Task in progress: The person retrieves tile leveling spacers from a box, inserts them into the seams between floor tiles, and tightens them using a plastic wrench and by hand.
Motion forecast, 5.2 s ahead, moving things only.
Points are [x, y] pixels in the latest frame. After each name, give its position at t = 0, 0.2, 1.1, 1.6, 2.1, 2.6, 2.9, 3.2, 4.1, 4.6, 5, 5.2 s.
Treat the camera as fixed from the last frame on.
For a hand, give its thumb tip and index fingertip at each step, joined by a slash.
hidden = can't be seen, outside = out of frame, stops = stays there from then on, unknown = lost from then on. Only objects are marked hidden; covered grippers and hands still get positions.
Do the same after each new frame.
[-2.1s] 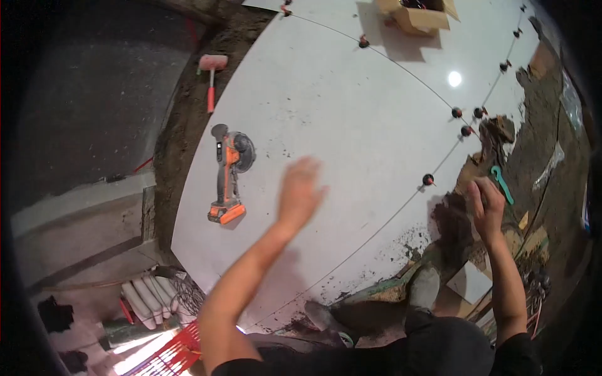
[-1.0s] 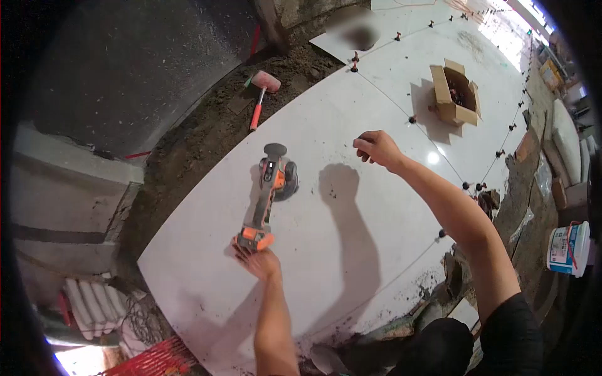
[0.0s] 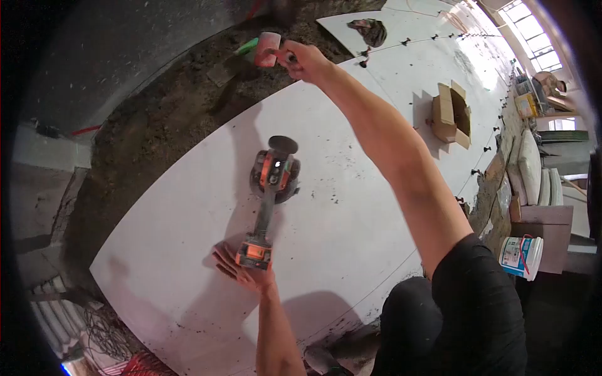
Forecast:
rubber mallet with red handle: [273, 52] [350, 83] [430, 225] [429, 230] [426, 230] [428, 227] [426, 227] [425, 227] [424, 236] stops
teal plastic wrench: [458, 244] [458, 244] [458, 244] [458, 244] [458, 244] [458, 244] [458, 244] [458, 244] [437, 231] [423, 237] stops
left hand: [257, 243]/[226, 244] [234, 253]/[224, 251] [402, 266]/[406, 241] [402, 264]/[406, 239] [403, 264]/[406, 240] [404, 264]/[407, 240] [404, 263]/[406, 240] [401, 264]/[401, 240] [440, 249]/[434, 246] [434, 247]/[432, 240] stops
right hand: [285, 55]/[283, 63] [379, 139]/[369, 132] [427, 254]/[438, 236] [427, 258]/[438, 240] [424, 261]/[437, 240] [425, 259]/[436, 239] [423, 259]/[435, 239] [425, 255]/[432, 238] [448, 238]/[450, 237] [432, 234]/[433, 230] stops

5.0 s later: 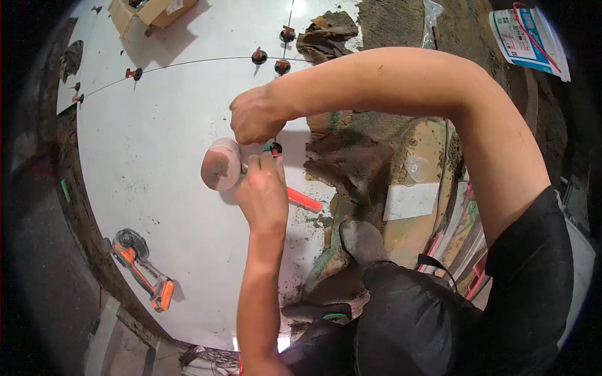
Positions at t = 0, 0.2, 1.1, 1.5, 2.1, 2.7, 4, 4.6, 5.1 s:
teal plastic wrench: [268, 147] [269, 144] [267, 147] [266, 149] [247, 152] [267, 121] stops
left hand: [279, 161]/[269, 161] [274, 161]/[270, 165] [271, 163]/[272, 162] [276, 218]/[276, 213] [219, 335]/[215, 331] outside unknown
right hand: [263, 140]/[260, 133] [264, 137]/[263, 131] [270, 139]/[271, 131] [267, 150]/[268, 136] [249, 151]/[249, 132] outside unknown

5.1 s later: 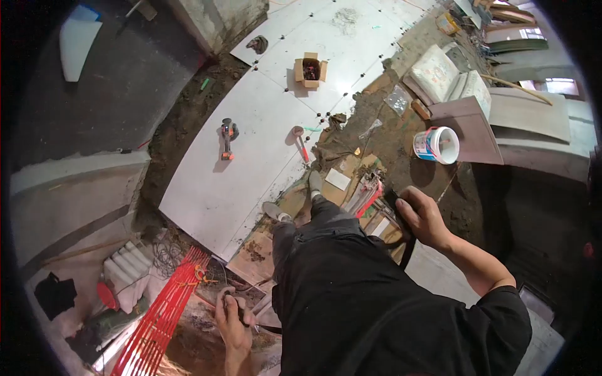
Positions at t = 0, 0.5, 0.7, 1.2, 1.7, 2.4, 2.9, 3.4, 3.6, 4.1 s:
left hand: [222, 296]/[232, 291] [271, 251]/[282, 247] [285, 250]/[296, 245] [298, 255]/[307, 253] [306, 254]/[312, 246] [301, 254]/[308, 254] [313, 256]/[313, 249] [330, 260]/[327, 255] [343, 260]/[335, 258] [349, 262]/[343, 258]
right hand: [397, 202]/[399, 204] [324, 240]/[322, 232] [318, 254]/[312, 244] [329, 254]/[315, 244] [331, 257]/[316, 247] [329, 253]/[322, 246] [325, 263]/[319, 255] [362, 259]/[353, 252] [358, 256]/[356, 248] [374, 249]/[371, 242]

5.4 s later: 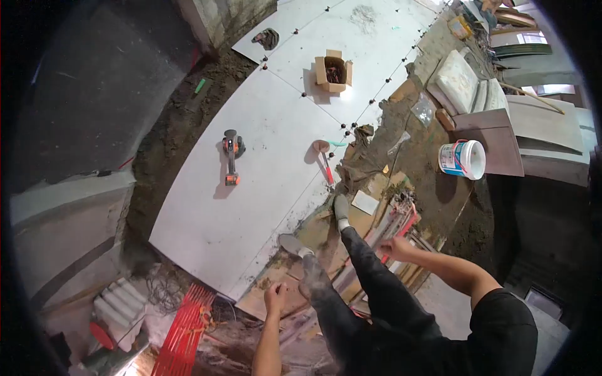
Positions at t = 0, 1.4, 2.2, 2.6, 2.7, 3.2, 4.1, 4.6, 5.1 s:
teal plastic wrench: [338, 144] [333, 143] [359, 168] stops
open cardboard box of spacers: [333, 73] [333, 73] [333, 73] [331, 75] [332, 77] [319, 105] [274, 151] stops
left hand: [284, 283]/[282, 285] [289, 194]/[264, 181] [290, 193]/[263, 184] [285, 194]/[264, 183] [285, 196]/[264, 185] [276, 202]/[265, 191] [243, 220]/[240, 217] [232, 223]/[231, 223] [243, 241]/[241, 239]
right hand: [379, 249]/[380, 247] [339, 145]/[338, 141] [342, 105]/[347, 95] [335, 88]/[337, 82] [334, 89]/[334, 83] [324, 124]/[326, 119] [292, 213]/[293, 210] [299, 219]/[302, 219] [301, 219]/[304, 219]

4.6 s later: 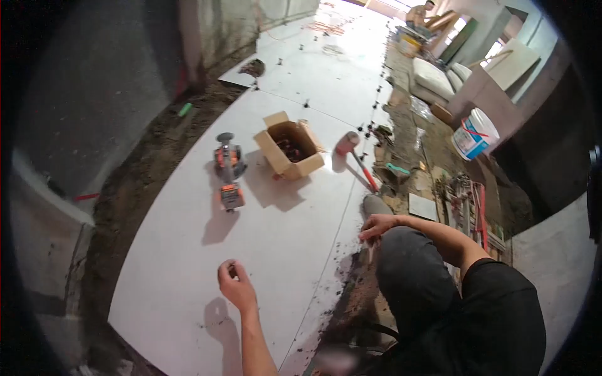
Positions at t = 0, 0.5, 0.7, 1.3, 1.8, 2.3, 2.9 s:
open cardboard box of spacers: [291, 149] [291, 149] [291, 149] [273, 154] [265, 158] stops
dark crumpled rag: [252, 68] [252, 68] [252, 68] [252, 68] [252, 68] [256, 69] [274, 55]
left hand: [237, 264]/[235, 265] [264, 300]/[260, 298] [280, 281]/[275, 278] [350, 198]/[348, 195] [292, 113]/[280, 109] stops
right hand: [360, 235]/[363, 240] [362, 236]/[365, 239] [348, 216]/[352, 224] [294, 153]/[294, 147] [301, 84]/[301, 85] [261, 76]/[260, 70] [288, 33]/[283, 33]

